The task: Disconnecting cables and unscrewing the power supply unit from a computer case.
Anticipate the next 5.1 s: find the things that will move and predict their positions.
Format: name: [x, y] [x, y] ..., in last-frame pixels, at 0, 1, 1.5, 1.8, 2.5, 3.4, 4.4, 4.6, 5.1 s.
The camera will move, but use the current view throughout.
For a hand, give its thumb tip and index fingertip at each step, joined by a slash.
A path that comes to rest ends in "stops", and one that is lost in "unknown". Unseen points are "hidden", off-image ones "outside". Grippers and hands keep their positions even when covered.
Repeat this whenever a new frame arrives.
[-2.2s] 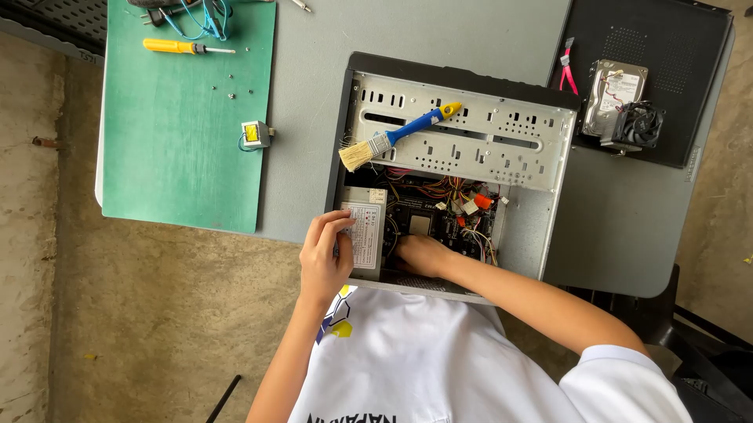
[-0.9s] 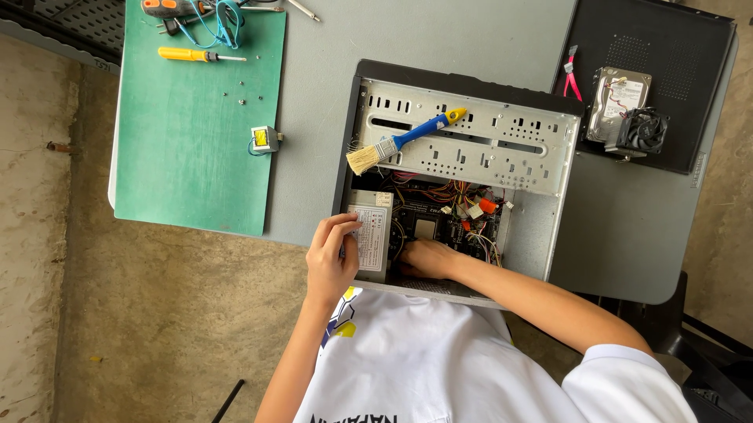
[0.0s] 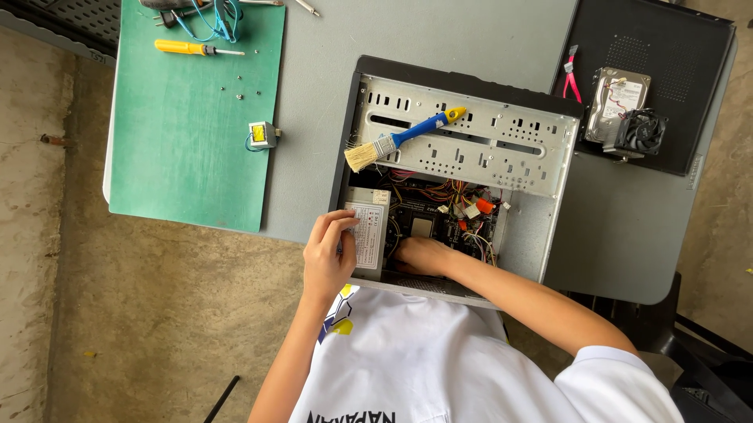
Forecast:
left hand: [341, 230]/[357, 225] [345, 231]/[359, 228] [345, 230]/[357, 229] [347, 231]/[358, 230] [411, 230]/[432, 213] [410, 214]/[415, 211] [419, 198]/[428, 194] [418, 199]/[423, 203] [419, 203]/[422, 207]
right hand: [397, 266]/[404, 262] [399, 261]/[408, 262] [386, 266]/[396, 263] [387, 262]/[399, 259] [422, 250]/[427, 248] [441, 246]/[448, 221] [459, 216]/[469, 199] [463, 221]/[470, 210] [457, 236]/[457, 214]

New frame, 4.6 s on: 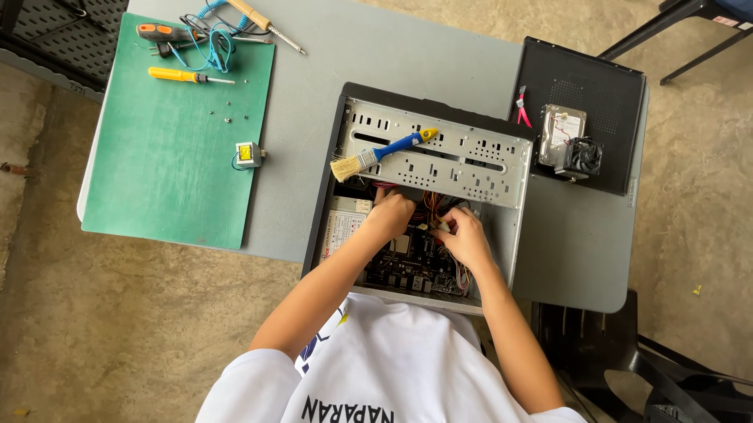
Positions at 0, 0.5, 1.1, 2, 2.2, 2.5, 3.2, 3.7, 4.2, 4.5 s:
bundle of multicolored power cables: [431, 211] [423, 218] [428, 220] [425, 226] stops
right hand: [437, 233]/[444, 223] [433, 247]/[432, 226] [424, 218]/[434, 205] [412, 209]/[418, 204] [417, 211]/[419, 208] [422, 212]/[421, 211] [408, 209]/[417, 213] [425, 224]/[431, 226] [427, 220]/[425, 217] [426, 220]/[423, 215]

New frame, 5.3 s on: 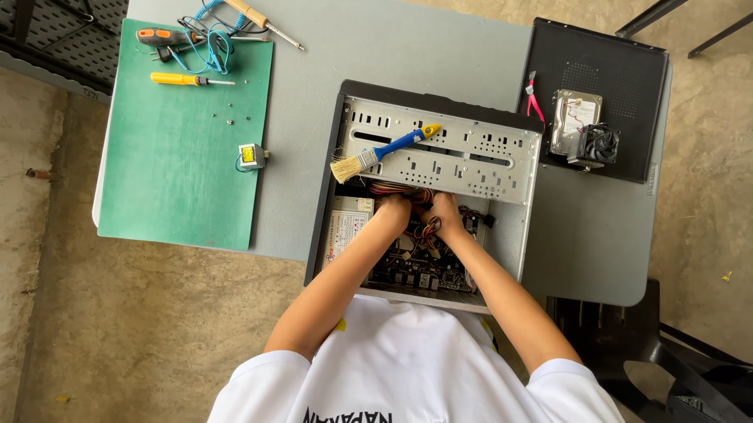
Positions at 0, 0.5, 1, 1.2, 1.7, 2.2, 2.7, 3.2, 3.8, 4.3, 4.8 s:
bundle of multicolored power cables: [424, 211] [424, 214] [424, 218] [423, 215] [429, 215] [428, 214] [428, 216] [426, 215] [406, 228] [410, 222] [421, 219]
left hand: [399, 209]/[403, 215] [400, 207]/[404, 213] [399, 210]/[405, 215] [397, 213]/[402, 218] [390, 218]/[397, 222] [333, 240]/[366, 223] [317, 244]/[336, 224] [306, 246]/[333, 226] [307, 249]/[333, 230] [312, 245]/[334, 230] [367, 203]/[393, 184]
right hand: [417, 206]/[418, 206] [418, 203]/[423, 210] [420, 215]/[435, 215] [421, 210]/[434, 216] [428, 204]/[435, 202] [434, 207]/[433, 197] [427, 208]/[430, 199] [436, 187]/[435, 180] [402, 262]/[406, 236] [409, 250]/[415, 232] [436, 208]/[433, 207]

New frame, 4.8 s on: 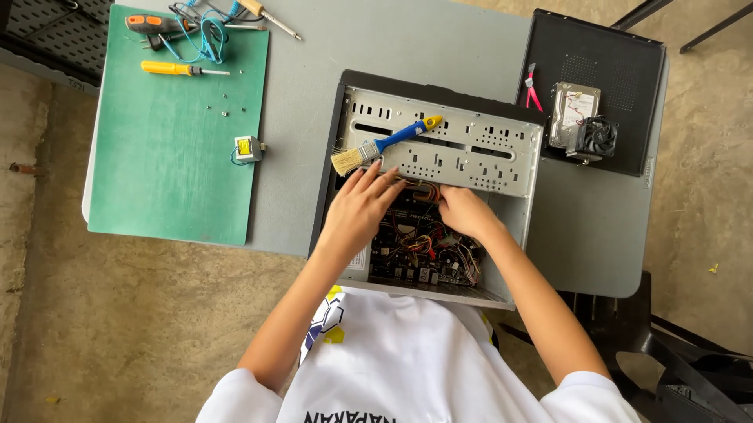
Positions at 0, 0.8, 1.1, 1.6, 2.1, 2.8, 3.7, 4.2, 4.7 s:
bundle of multicolored power cables: [428, 217] [432, 235] [429, 235] [439, 240] [451, 245] [460, 266] [503, 262] stops
left hand: [376, 202]/[403, 183] [395, 218]/[400, 212] [390, 216]/[395, 215] [365, 204]/[388, 181] [402, 200]/[417, 200] [388, 190]/[393, 191] [391, 196]/[401, 171] [387, 196]/[397, 180] [394, 189]/[397, 184]
right hand: [443, 206]/[440, 205] [447, 209]/[447, 212] [455, 225]/[460, 234] [454, 232]/[453, 213] [442, 228]/[438, 229] [438, 240]/[422, 242] [449, 223]/[452, 231] [445, 211]/[457, 223] [449, 215]/[453, 224]

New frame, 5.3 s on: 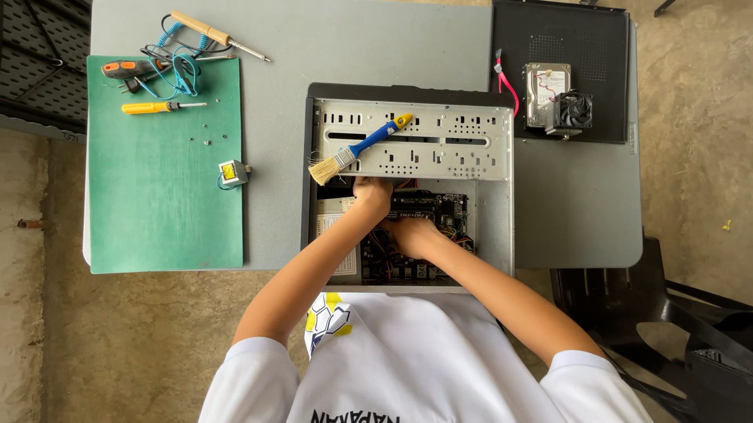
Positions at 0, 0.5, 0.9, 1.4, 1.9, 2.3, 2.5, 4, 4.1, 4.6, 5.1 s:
blue and yellow paintbrush: [360, 147] [360, 147] [360, 147] [360, 147] [360, 147] [360, 147] [360, 147] [360, 147] [360, 147] [360, 147] [473, 152]
black RAM stick: hidden hidden hidden hidden hidden hidden hidden [396, 232] [393, 223] [373, 226] [370, 217]
left hand: [376, 184]/[384, 192] [375, 183]/[385, 193] [375, 181]/[384, 191] [378, 183]/[386, 191] [377, 183]/[386, 189] [378, 184]/[388, 192] [379, 182]/[388, 192] [366, 238]/[368, 230] [356, 236]/[358, 228] [335, 250]/[336, 238] [335, 247]/[333, 236]
right hand: [404, 243]/[384, 224] [399, 241]/[385, 223] [403, 236]/[389, 221] [396, 237]/[399, 242] [416, 208]/[415, 205] [423, 211]/[418, 211] [424, 210]/[419, 212] [428, 223]/[420, 225] [415, 194]/[407, 194] [381, 143]/[374, 126] [477, 163]/[490, 150]

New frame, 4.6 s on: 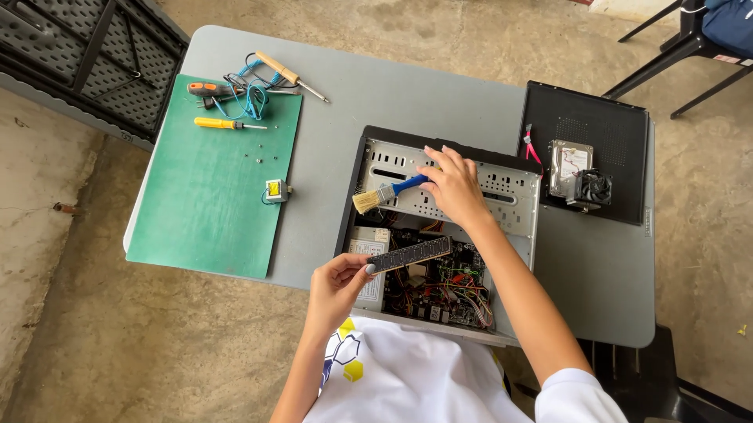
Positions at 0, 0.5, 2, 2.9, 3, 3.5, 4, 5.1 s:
blue and yellow paintbrush: [400, 187] [509, 205] [513, 288] [485, 298] [505, 284] [475, 311] [485, 308] [546, 286]
black RAM stick: [409, 255] [411, 245] [421, 248] [442, 255] [428, 260] [439, 256] [440, 256] [431, 264]
left hand: [372, 271]/[374, 261] [376, 266]/[375, 256] [387, 266]/[389, 260] [396, 275]/[398, 266] [390, 278]/[392, 271] [392, 276]/[392, 268] [394, 276]/[394, 269] [386, 281]/[388, 276]
right hand: [423, 185]/[419, 170] [514, 213]/[527, 203] [529, 289]/[546, 295] [497, 298]/[514, 301] [518, 281]/[536, 285] [494, 313]/[509, 315] [498, 309]/[513, 309] [559, 279]/[578, 288]

